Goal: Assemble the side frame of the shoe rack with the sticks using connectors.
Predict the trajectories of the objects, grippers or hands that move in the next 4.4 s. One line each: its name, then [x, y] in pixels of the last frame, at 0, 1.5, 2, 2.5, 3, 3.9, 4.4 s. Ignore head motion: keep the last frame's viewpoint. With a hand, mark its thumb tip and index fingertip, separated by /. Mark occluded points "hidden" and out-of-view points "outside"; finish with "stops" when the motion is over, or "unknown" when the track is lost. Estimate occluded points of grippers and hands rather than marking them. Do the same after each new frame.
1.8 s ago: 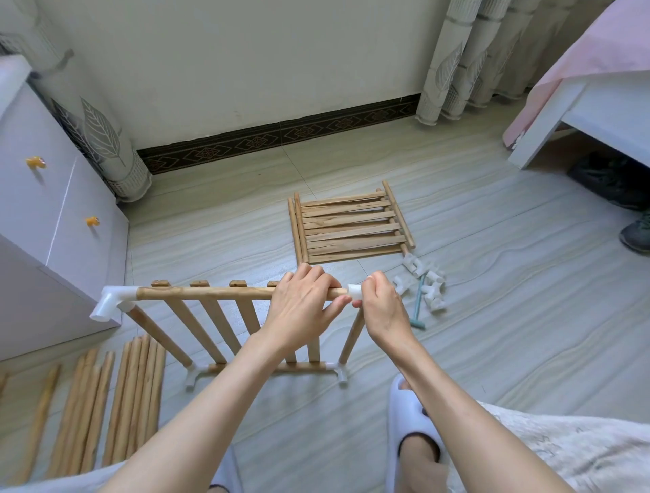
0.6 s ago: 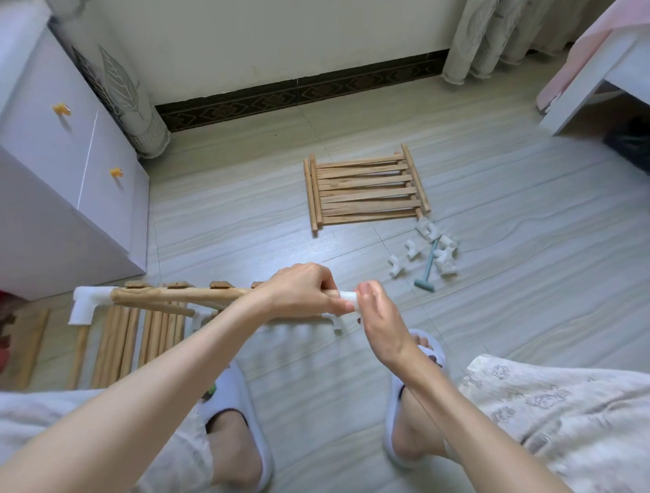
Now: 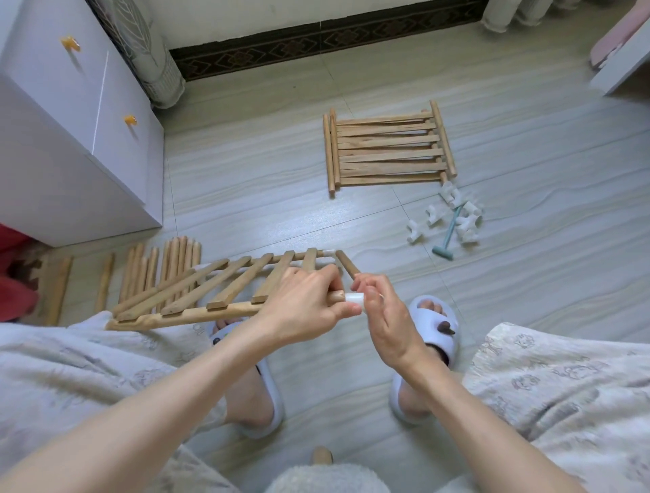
slatted wooden frame with white corner connectors: [244, 288] [223, 285] [262, 265] [249, 262] [252, 260] [234, 273] [240, 270]
left hand: [365, 295]/[338, 287] [302, 287]/[314, 267] [338, 239]/[320, 235] [330, 250]/[323, 244] [331, 248]/[325, 242] [265, 247]/[258, 250] [271, 241]/[262, 241]
right hand: [367, 284]/[353, 289] [356, 261]/[342, 276] [369, 202]/[356, 228] [365, 181]/[337, 225] [370, 184]/[347, 216] [321, 211]/[275, 250] [320, 199]/[284, 246]

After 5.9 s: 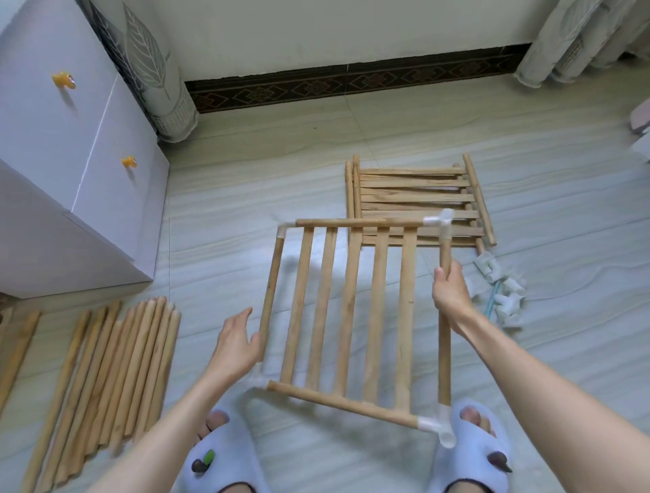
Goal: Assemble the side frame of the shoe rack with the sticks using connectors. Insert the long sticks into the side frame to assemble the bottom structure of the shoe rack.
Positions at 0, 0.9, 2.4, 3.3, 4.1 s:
slatted wooden frame with white corner connectors: [350, 315] [336, 330] [329, 311] stops
left hand: [255, 333]/[247, 309] [262, 341]/[255, 323] [151, 393]/[146, 365] [186, 402]/[161, 384] [184, 370]/[170, 372]
right hand: [440, 266]/[438, 261] [397, 288]/[397, 292] [207, 356]/[205, 327] [215, 378]/[211, 348] [206, 339]/[212, 331]

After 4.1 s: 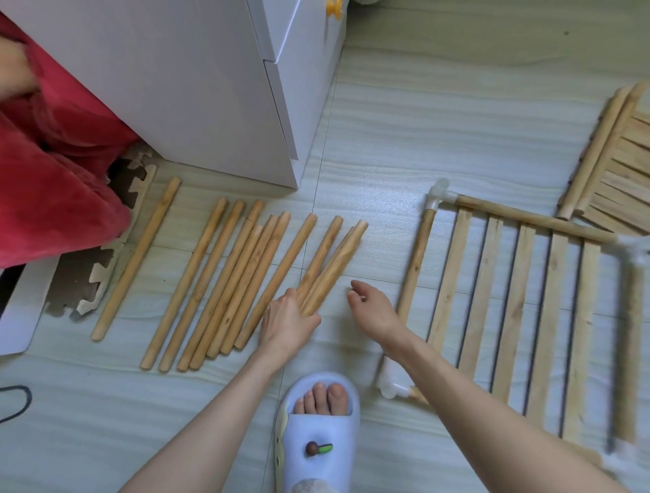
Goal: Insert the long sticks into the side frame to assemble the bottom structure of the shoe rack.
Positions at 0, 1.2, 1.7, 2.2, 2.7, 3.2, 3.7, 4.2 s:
round wooden stick: [333, 269] [561, 120] [513, 120] [493, 123] [500, 126] stops
round wooden stick: [325, 276] [399, 281] [404, 280] [404, 276] [398, 272] [511, 274] outside outside
round wooden stick: [319, 274] [390, 281] [395, 279] [396, 278] [386, 274] [426, 282] [504, 328] [488, 335]
round wooden stick: [313, 270] [380, 280] [384, 279] [385, 277] [378, 281] [417, 281] [504, 317] [490, 323]
left hand: [312, 311]/[296, 305] [397, 311]/[383, 305] [405, 307]/[382, 301] [406, 307]/[383, 299] [403, 303]/[394, 299] [444, 311]/[438, 308] [463, 330]/[484, 282] [419, 364]/[445, 326]
right hand: [350, 289]/[350, 278] [526, 126]/[530, 123] [483, 130]/[490, 127] [464, 129]/[480, 134] [456, 208]/[451, 213] [510, 258]/[504, 267] outside outside

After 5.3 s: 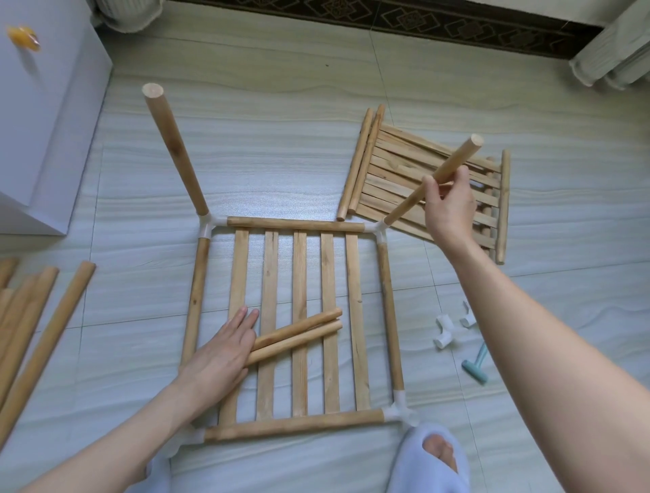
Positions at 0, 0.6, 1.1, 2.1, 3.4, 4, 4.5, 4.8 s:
round wooden stick: [287, 345] [296, 318] [437, 375] [518, 456] [485, 447] stops
round wooden stick: [287, 331] [291, 304] [318, 375] [300, 396] [331, 384] [227, 413] [164, 478] outside
left hand: [220, 393]/[242, 354] [265, 350]/[264, 338] [300, 417]/[284, 409] [255, 417]/[253, 406] [287, 420]/[293, 386] [193, 455]/[186, 388] [178, 447]/[179, 433] [174, 438]/[181, 427]
right hand: [431, 173]/[436, 173] [356, 278]/[355, 290] [428, 354]/[426, 366] [512, 440]/[512, 455] [378, 451]/[378, 445] [226, 397]/[223, 404] [158, 477]/[165, 460] outside/[134, 482]

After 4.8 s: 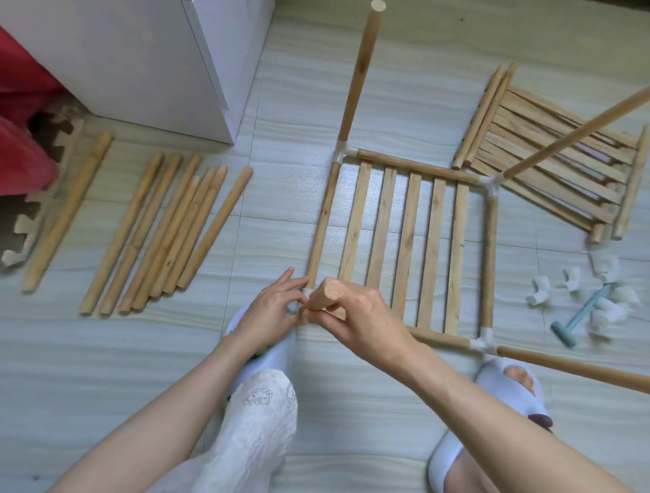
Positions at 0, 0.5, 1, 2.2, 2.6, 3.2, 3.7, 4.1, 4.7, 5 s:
round wooden stick: [320, 299] [333, 314] [318, 322] stops
white plastic connector: [539, 291] [539, 291] [539, 291] [539, 291] [539, 291] [539, 291] [542, 297] outside hidden outside
left hand: [302, 311]/[307, 304] [312, 319]/[316, 311] [309, 313]/[315, 304] [308, 249]/[322, 215] [495, 229]/[546, 183] [448, 290]/[464, 270] [426, 294]/[443, 277] [526, 296]/[530, 277] unknown
right hand: [304, 307]/[312, 305] [319, 315]/[321, 312] [313, 324]/[307, 305] [384, 271]/[379, 227] outside [582, 299]/[585, 286] [554, 299]/[552, 295] outside unknown

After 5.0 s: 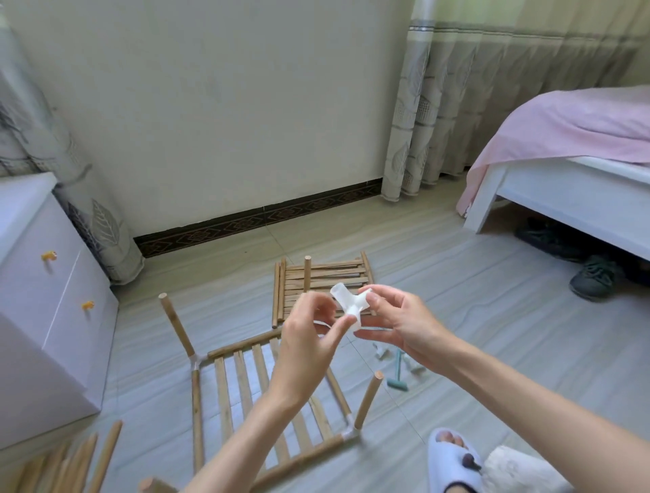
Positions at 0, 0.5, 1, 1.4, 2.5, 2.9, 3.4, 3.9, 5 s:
white plastic connector: [350, 304] [373, 340] [382, 362] [377, 367] [371, 376] [362, 386] [358, 385] [364, 388] [358, 387]
left hand: [355, 317]/[343, 307] [362, 335]/[363, 316] [347, 380]/[355, 365] [372, 396]/[371, 381] [372, 398]/[375, 385] [353, 379]/[368, 393] [359, 382]/[370, 408] [367, 386]/[369, 412] [352, 396]/[351, 385]
right hand: [363, 294]/[352, 296] [373, 338]/[368, 334] [380, 363]/[390, 369] [375, 369]/[383, 369] [370, 380]/[375, 376] [370, 374]/[364, 379] [366, 377]/[354, 393] [372, 380]/[358, 390] [363, 378]/[358, 381]

